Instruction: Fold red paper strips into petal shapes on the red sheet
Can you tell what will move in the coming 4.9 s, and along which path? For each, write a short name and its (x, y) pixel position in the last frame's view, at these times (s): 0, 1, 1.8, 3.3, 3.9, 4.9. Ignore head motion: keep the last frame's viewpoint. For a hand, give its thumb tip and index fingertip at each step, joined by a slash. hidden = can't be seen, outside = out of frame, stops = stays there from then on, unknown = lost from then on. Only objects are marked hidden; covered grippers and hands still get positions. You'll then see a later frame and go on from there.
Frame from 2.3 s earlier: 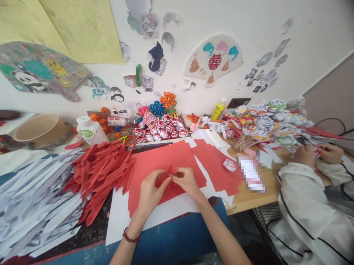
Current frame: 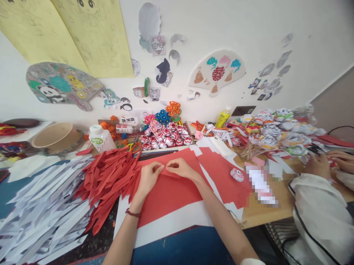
red paper strip: (169, 172) (166, 165) (168, 169) (170, 174) (168, 180) (169, 179)
left hand: (163, 166)/(164, 168) (158, 163)/(158, 164) (158, 171)/(160, 175) (165, 169)/(167, 170) (164, 170)/(163, 175) (163, 169)/(166, 170)
right hand: (168, 167)/(166, 169) (172, 163)/(172, 167) (177, 160)/(181, 169) (173, 163)/(172, 167) (171, 169)/(169, 170) (173, 168)/(170, 168)

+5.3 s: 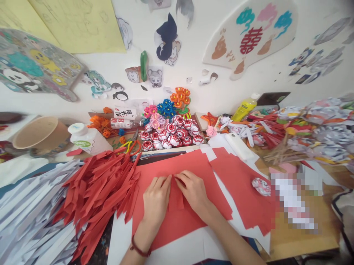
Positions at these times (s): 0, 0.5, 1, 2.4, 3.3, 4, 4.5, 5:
left hand: (168, 183)/(172, 176) (168, 182)/(173, 180) (168, 185)/(172, 178) (164, 186)/(172, 177) (160, 190)/(172, 176) (160, 190)/(173, 176) stops
right hand: (179, 178)/(174, 178) (179, 179)/(174, 178) (179, 179)/(174, 177) (178, 180)/(176, 186) stops

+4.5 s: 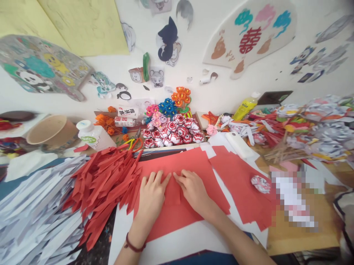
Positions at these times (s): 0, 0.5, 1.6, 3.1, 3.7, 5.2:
left hand: (159, 184)/(171, 173) (159, 181)/(173, 169) (168, 176)/(167, 182) (167, 176)/(169, 180) (170, 175)/(169, 181) (167, 179)/(172, 171)
right hand: (180, 177)/(175, 179) (180, 177)/(175, 180) (182, 177)/(179, 183) (177, 183)/(184, 190) (182, 174)/(182, 177) (181, 173)/(176, 174)

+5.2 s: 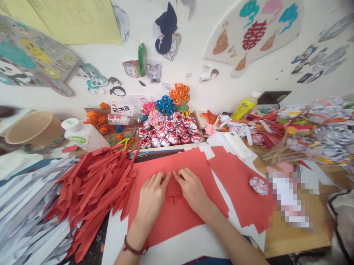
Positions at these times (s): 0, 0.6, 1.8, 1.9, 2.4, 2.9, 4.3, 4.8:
right hand: (179, 176)/(174, 177) (179, 177)/(175, 179) (178, 177)/(173, 176) (178, 177)/(173, 177) (178, 178)/(174, 181) (182, 181)/(173, 179) (184, 187)/(177, 174) (185, 188)/(178, 183)

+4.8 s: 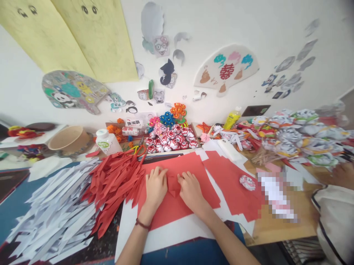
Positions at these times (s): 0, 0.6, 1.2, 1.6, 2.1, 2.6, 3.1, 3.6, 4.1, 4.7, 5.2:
left hand: (165, 176)/(169, 172) (175, 177)/(174, 182) (170, 186)/(165, 189) (169, 185)/(168, 182) (167, 180)/(170, 177) (168, 178)/(171, 178) (167, 179)/(174, 175) (167, 180)/(173, 178) (167, 182)/(173, 178) (169, 183)/(174, 180) (168, 184)/(172, 182)

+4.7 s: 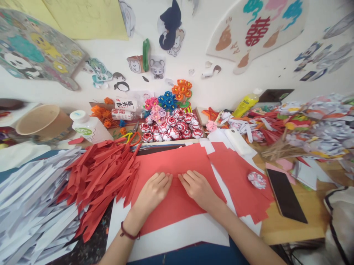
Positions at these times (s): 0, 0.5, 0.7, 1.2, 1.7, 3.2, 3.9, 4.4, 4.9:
left hand: (168, 181)/(173, 177) (167, 181)/(172, 179) (163, 182)/(174, 175) (164, 183)/(174, 175) (168, 185)/(176, 177) (169, 183)/(175, 179) (164, 180)/(175, 176) (162, 180)/(170, 174) (164, 187)/(169, 184)
right hand: (185, 178)/(181, 180) (187, 178)/(181, 178) (189, 180)/(181, 176) (187, 181)/(180, 176) (188, 181)/(180, 175) (188, 185)/(177, 175) (192, 184)/(177, 177) (185, 192)/(178, 185) (184, 186)/(179, 178)

